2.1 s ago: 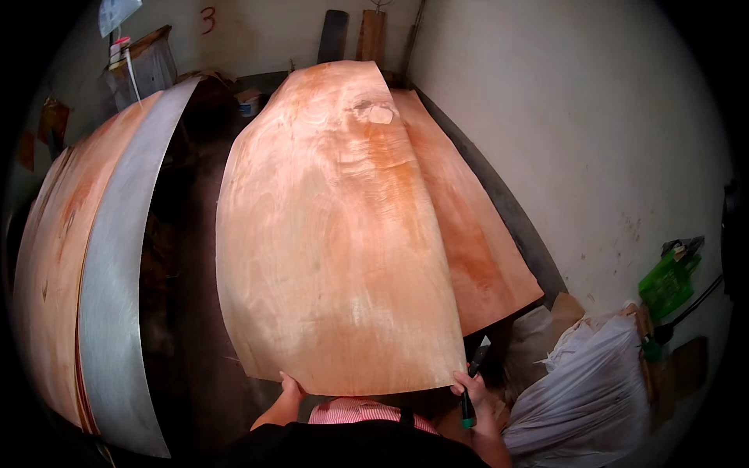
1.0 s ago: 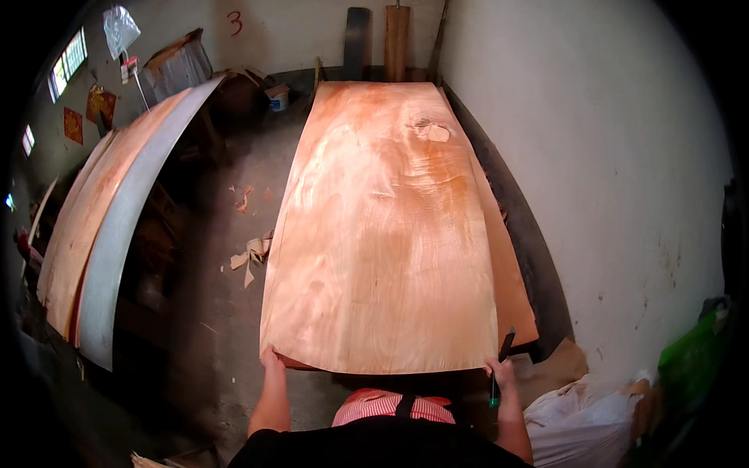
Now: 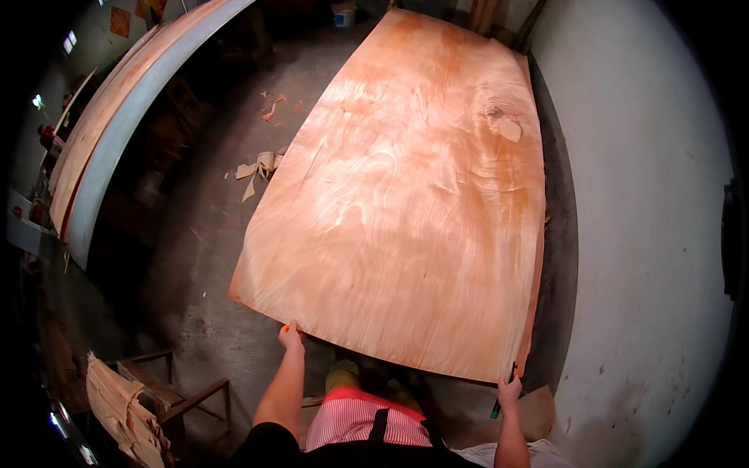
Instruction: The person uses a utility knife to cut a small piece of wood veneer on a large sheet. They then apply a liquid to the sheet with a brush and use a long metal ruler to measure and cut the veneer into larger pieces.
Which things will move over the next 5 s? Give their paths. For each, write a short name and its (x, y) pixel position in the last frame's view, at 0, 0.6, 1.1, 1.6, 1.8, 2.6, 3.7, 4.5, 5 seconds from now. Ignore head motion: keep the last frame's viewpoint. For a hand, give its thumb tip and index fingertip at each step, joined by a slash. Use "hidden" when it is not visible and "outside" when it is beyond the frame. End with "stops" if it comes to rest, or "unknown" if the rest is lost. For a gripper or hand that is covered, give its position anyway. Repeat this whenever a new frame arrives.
large veneer sheet with patched knot: (415, 187) (395, 206) (385, 210) (390, 222) (394, 239) (432, 209) (419, 177) stops
utility knife: (504, 391) (489, 386) (490, 389) (479, 390) (476, 390) hidden hidden hidden hidden
long black rod: hidden hidden hidden hidden hidden (489, 428) (477, 251) (424, 319) (420, 352)
left hand: (293, 319)/(294, 322) (281, 317)/(282, 318) (282, 320)/(284, 323) (277, 324)/(280, 330) (287, 332)/(287, 340) (393, 369)/(396, 349) (329, 352)/(329, 336) (338, 409)/(331, 397) (389, 451)/(384, 454)
right hand: (503, 375)/(509, 373) (488, 373)/(501, 372) (485, 377)/(498, 371) (479, 378)/(492, 369) (473, 379)/(487, 375) (476, 455)/(479, 459) (419, 454)/(419, 455) outside outside

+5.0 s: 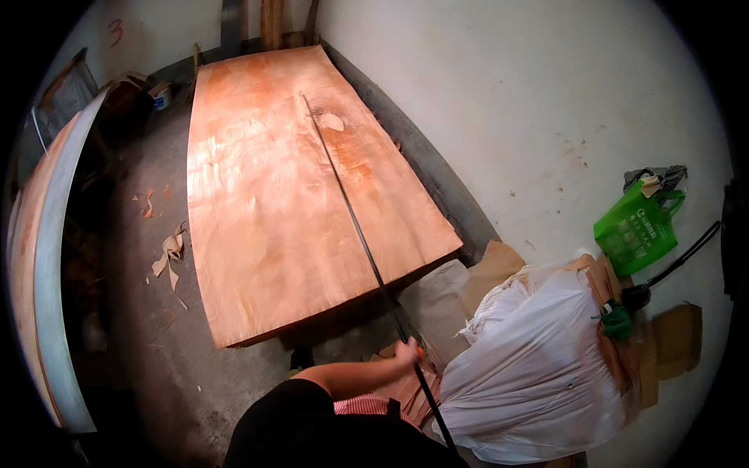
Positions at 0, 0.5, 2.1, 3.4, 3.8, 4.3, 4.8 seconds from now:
utility knife: hidden hidden hidden (101, 253) (87, 261) (61, 275) (53, 287)
long black rod: (369, 257) (372, 264) (390, 241) (76, 240) (54, 223) (35, 241) (29, 252)
left hand: (414, 338)/(415, 346) (422, 364)/(424, 373) (305, 372)/(306, 376) (147, 420)/(151, 423) (116, 414)/(121, 415) unknown
right hand: (450, 429)/(455, 437) (452, 430)/(458, 438) (446, 422)/(451, 422) (94, 243)/(95, 257) (82, 246)/(86, 263) (60, 270)/(62, 286) (51, 282)/(55, 296)

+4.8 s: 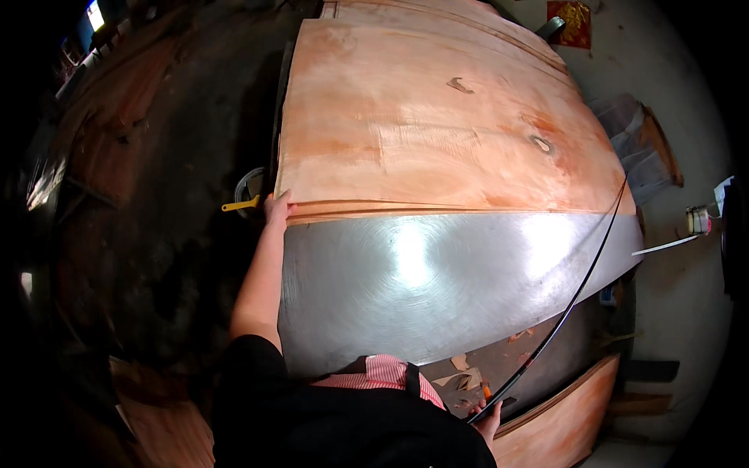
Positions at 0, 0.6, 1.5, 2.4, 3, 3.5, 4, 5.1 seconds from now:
utility knife: (497, 405) (497, 394) (492, 369) (489, 368) (548, 338) (558, 277) (576, 272) (599, 253)
long black rod: (568, 310) (562, 308) (571, 299) (468, 167) stops
large veneer sheet with two holes: (451, 123) (452, 132) (485, 180) (436, 141) (436, 141) (436, 141) (436, 141) (561, 180)
left hand: (289, 190)/(286, 189) (301, 251)/(304, 254) (329, 348)/(316, 349) (455, 351)/(455, 346) (515, 328)/(509, 330) (536, 286)/(532, 302) (515, 274)/(517, 279) (518, 271)/(516, 270)
right hand: (505, 400)/(487, 398) (502, 388)/(487, 379) (496, 364)/(481, 357) (488, 381)/(494, 372) (548, 349)/(552, 337) (558, 288)/(561, 275) (578, 279)/(576, 267) (599, 242)/(596, 243)

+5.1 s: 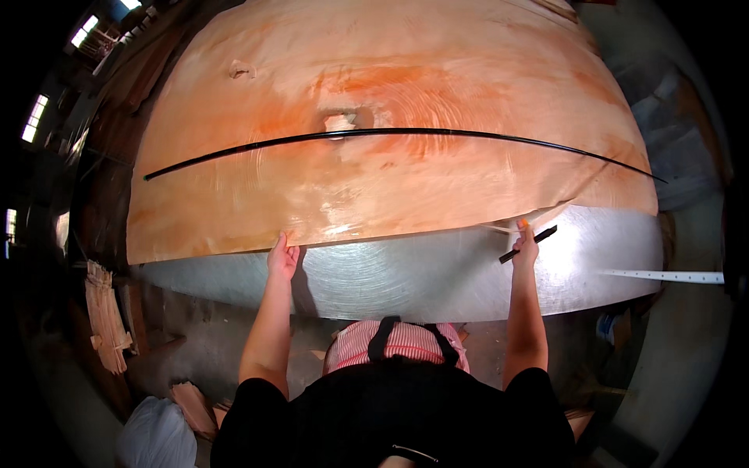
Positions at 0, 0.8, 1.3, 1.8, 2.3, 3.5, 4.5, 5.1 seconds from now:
utility knife: (528, 245) (535, 247) (564, 217) (563, 228) (518, 250) (331, 154) (200, 140) (218, 280)
large veneer sheet with two holes: (380, 105) (414, 103) (411, 96) (374, 101) (335, 82) (290, 92) (249, 116) (299, 92)
left hand: (281, 233)/(286, 232) (268, 216)/(274, 213) (274, 222)/(279, 217) (290, 235)/(295, 233) (236, 223)/(252, 217) (184, 255)/(196, 249) (196, 273)/(201, 276) (189, 305)/(194, 307)
right hand: (528, 224)/(524, 224) (542, 233)/(531, 228) (564, 200)/(561, 206) (559, 213)/(556, 220) (523, 227)/(514, 230) (322, 153)/(322, 163) (194, 144)/(200, 142) (219, 285)/(216, 278)

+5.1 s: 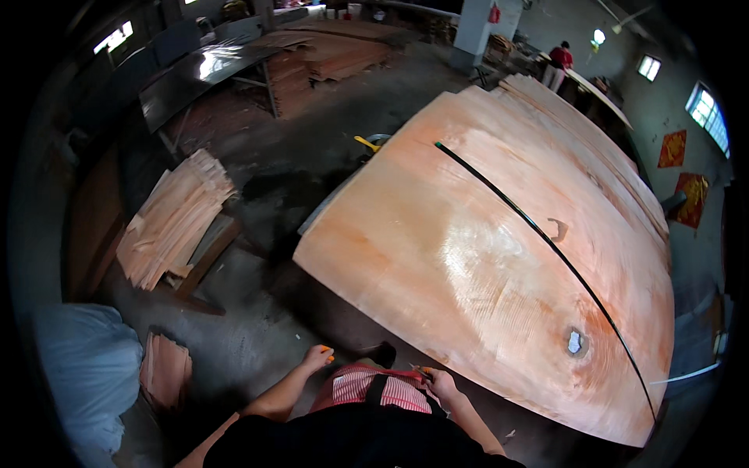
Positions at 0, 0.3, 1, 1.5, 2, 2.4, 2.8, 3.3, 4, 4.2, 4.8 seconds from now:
utility knife: (424, 374) (396, 374) (285, 309) hidden hidden hidden (300, 330) (308, 336) (371, 409) (389, 427) (438, 467)
veneer scrap with cut-outs: hidden hidden (169, 241) (169, 241) (166, 236) (167, 222) (165, 221) (159, 226) (214, 260) (235, 236) (438, 148)
left hand: (334, 351)/(333, 354) (290, 364)/(290, 366) (186, 281)/(185, 279) (167, 242)/(156, 230) (161, 235)/(159, 234) (159, 213)/(158, 208) (155, 211)/(156, 211) (146, 230)/(145, 226) (183, 260)/(187, 264) (212, 232)/(217, 229) (467, 196)/(463, 201)
right hand: (424, 380)/(421, 371) (389, 380)/(389, 370) (280, 312)/(283, 310) (280, 299)/(288, 300) (288, 310)/(296, 308) (287, 319)/(295, 319) (293, 332)/(301, 335) (301, 337)/(307, 338) (366, 412)/(370, 413) (389, 436)/(391, 436) outside

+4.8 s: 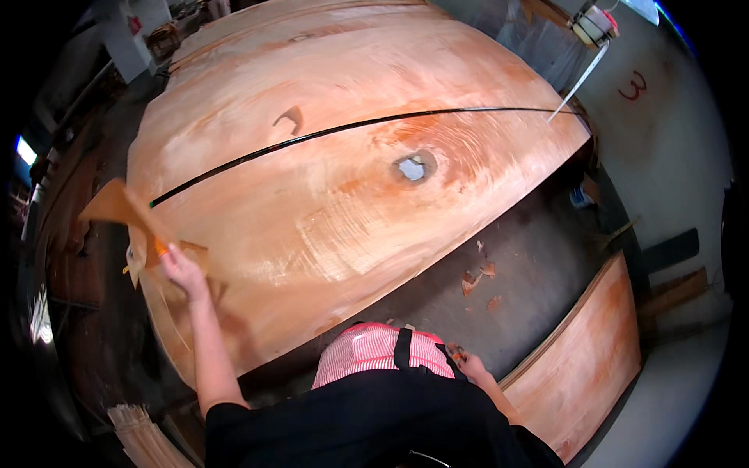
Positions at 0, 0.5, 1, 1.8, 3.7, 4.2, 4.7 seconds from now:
utility knife: (456, 357) (494, 274) (500, 222) (474, 197) (455, 179) stops
veneer scrap with cut-outs: (138, 228) (340, 144) (371, 185) (382, 181) (388, 196) stops
left hand: (170, 246)/(177, 247) (369, 165)/(368, 163) (411, 193)/(407, 182) (404, 191)/(401, 177) (383, 184)/(366, 177) (383, 182)/(366, 175) unknown
right hand: (459, 360)/(460, 357) (494, 276)/(493, 277) (501, 225)/(496, 226) (476, 201)/(471, 204) (451, 181)/(451, 190) (450, 183)/(452, 191) (451, 186)/(455, 195)

